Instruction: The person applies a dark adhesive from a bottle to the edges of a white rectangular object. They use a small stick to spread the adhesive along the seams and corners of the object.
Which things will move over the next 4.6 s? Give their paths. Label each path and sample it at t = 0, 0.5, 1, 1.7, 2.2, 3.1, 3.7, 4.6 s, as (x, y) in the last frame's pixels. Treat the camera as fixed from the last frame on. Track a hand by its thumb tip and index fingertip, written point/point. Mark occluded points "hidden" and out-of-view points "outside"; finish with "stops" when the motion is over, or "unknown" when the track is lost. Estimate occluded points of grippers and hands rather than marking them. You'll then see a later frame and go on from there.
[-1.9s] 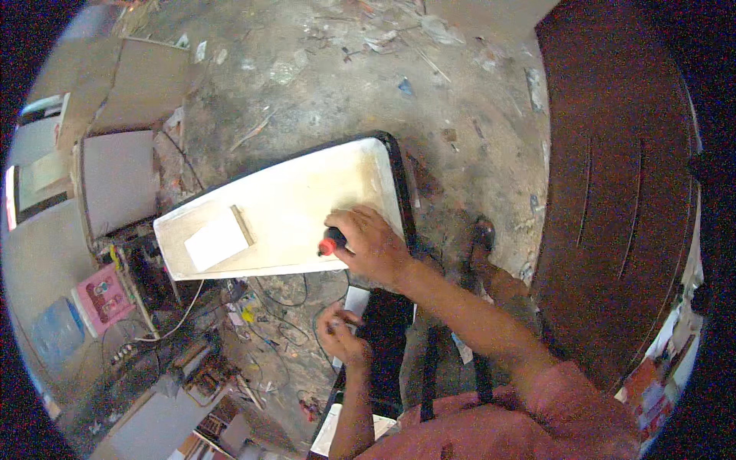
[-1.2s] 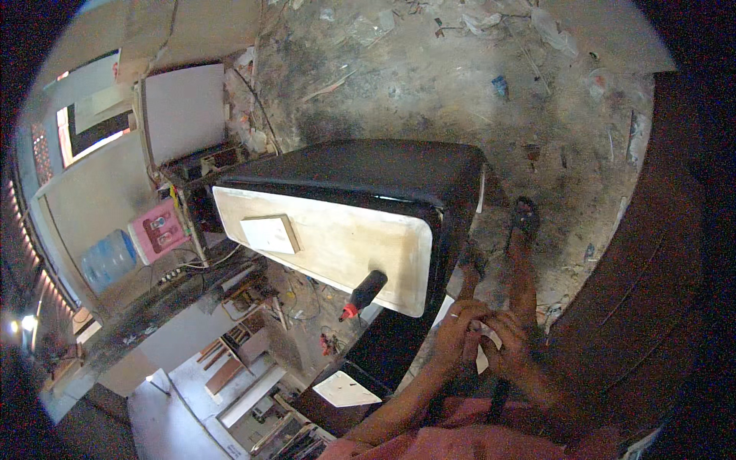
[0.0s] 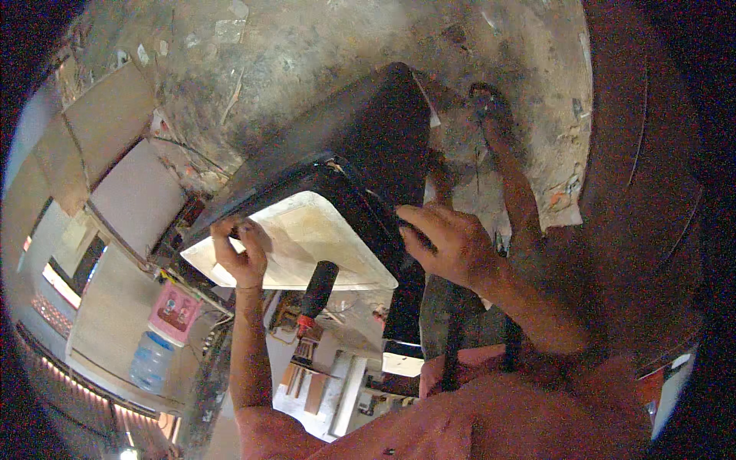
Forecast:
small thin stick: (236, 233) (255, 242) (255, 240) (251, 237) (249, 238) (249, 239) (258, 242) (254, 244)
left hand: (243, 226)/(242, 221) (267, 237)/(250, 226) (266, 238)/(248, 224) (262, 235)/(245, 223) (260, 237)/(244, 223) (261, 238)/(244, 224) (270, 240)/(254, 227) (265, 244)/(249, 230)
right hand: (406, 232)/(402, 211) (384, 244)/(382, 232) (384, 248)/(384, 240) (382, 244)/(386, 237) (387, 253)/(393, 249) (387, 249)/(391, 246) (392, 233)/(395, 231) (387, 247)/(384, 240)

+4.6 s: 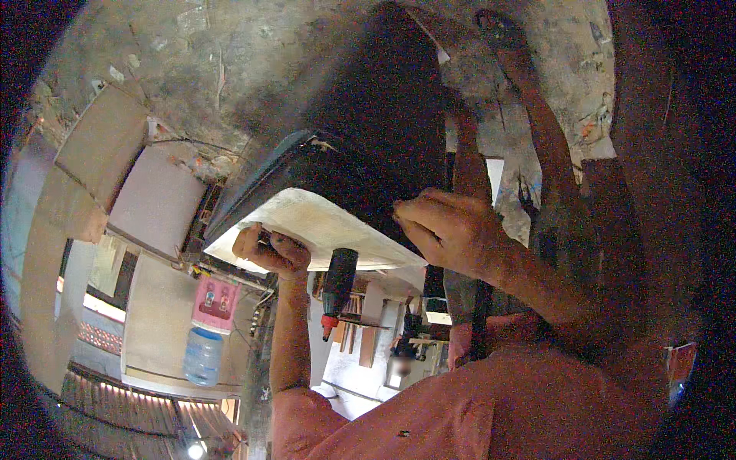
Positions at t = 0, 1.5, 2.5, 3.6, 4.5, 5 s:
right hand: (407, 222)/(402, 215) (398, 199)/(399, 201) (407, 220)/(404, 208) (398, 209)/(394, 209) (393, 211)/(391, 205) (405, 218)/(403, 210)

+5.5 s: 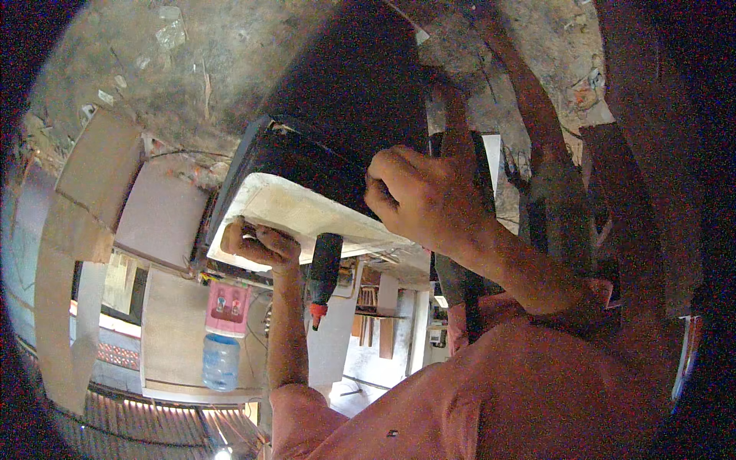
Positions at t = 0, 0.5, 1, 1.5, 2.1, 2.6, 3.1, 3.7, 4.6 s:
right hand: (380, 184)/(380, 180) (418, 203)/(413, 185) (414, 221)/(408, 203) (411, 228)/(410, 216) (411, 223)/(402, 204) (404, 207)/(392, 191) (409, 210)/(397, 193) (416, 215)/(407, 201) (418, 222)/(411, 207)

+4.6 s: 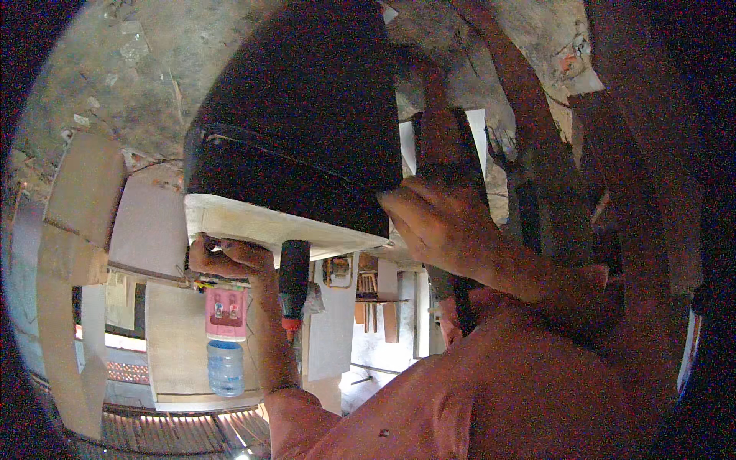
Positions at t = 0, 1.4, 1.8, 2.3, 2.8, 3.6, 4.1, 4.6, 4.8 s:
flat metal blade: hidden hidden hidden hidden (325, 81) (241, 74) (240, 82) (230, 65) (251, 41)
small thin stick: (213, 245) (222, 244) (224, 244) (224, 246) (234, 245) (242, 245) stops
left hand: (223, 244)/(202, 236) (233, 240)/(208, 232) (235, 240)/(210, 233) (235, 240)/(211, 232) (241, 237)/(219, 230) (244, 232)/(222, 222) stops
right hand: (395, 217)/(385, 200) (329, 183)/(318, 176) (326, 184)/(317, 174) (321, 184)/(311, 174) (329, 93)/(323, 82) (252, 71)/(224, 81) (254, 62)/(231, 64) (250, 49)/(234, 43) (278, 37)/(264, 30)

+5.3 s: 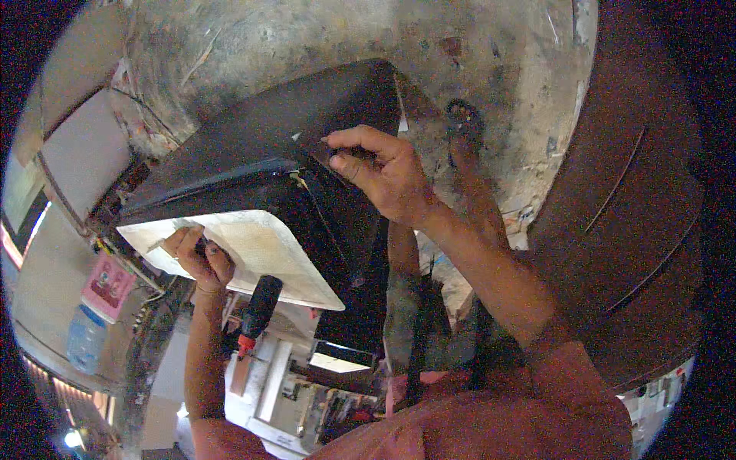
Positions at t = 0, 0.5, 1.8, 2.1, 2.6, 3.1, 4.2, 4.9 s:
flat metal blade: (320, 148) (314, 169) (321, 198) (332, 232) (342, 254) (348, 262) (432, 259) (526, 417)
small thin stick: (201, 246) (195, 244) (192, 233) (190, 235) (190, 237) (189, 231) (201, 219) hidden
left hand: (211, 244)/(197, 226) (206, 245)/(189, 227) (202, 236)/(185, 215) (199, 236)/(183, 217) (202, 237)/(184, 218) (200, 234)/(182, 214) (207, 225)/(196, 204) (469, 401)/(464, 391)
right hand: (336, 164)/(329, 147) (331, 176)/(329, 160) (341, 209)/(336, 196) (351, 234)/(346, 226) (360, 252)/(354, 248) (366, 257)/(359, 256) (441, 274)/(440, 257) (523, 418)/(546, 415)

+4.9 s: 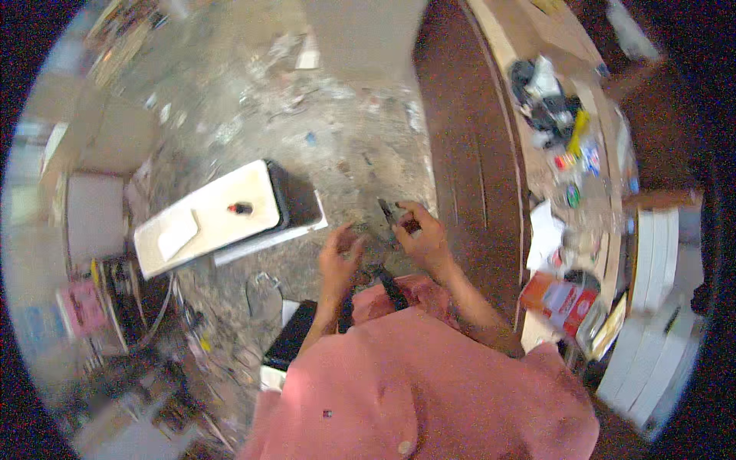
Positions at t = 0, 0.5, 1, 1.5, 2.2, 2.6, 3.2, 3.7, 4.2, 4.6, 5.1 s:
flat metal blade: (390, 215) (366, 240) (343, 254) (339, 251) (351, 221) (353, 221) (345, 219) (355, 231) (350, 215) (337, 253) (296, 292)
small thin stick: hidden hidden hidden hidden (328, 239) (281, 304) (313, 275) (347, 243) hidden hidden hidden
left hand: (358, 244)/(346, 229) (359, 230)/(361, 233) (333, 254)/(336, 253) (340, 249)/(347, 251) (321, 250)/(329, 250) (273, 304)/(283, 302) (328, 276)/(329, 276) (357, 246)/(357, 246) (349, 258)/(353, 260) (365, 284)/(360, 280) (296, 294)/(310, 288)
right hand: (399, 229)/(402, 206) (376, 240)/(368, 224) (350, 255)/(336, 240) (352, 252)/(337, 243) (349, 235)/(341, 221) (355, 219)/(349, 204) (355, 216)/(348, 200) (354, 232)/(344, 219) (361, 212)/(353, 200) (346, 247)/(336, 234) (302, 285)/(295, 273)

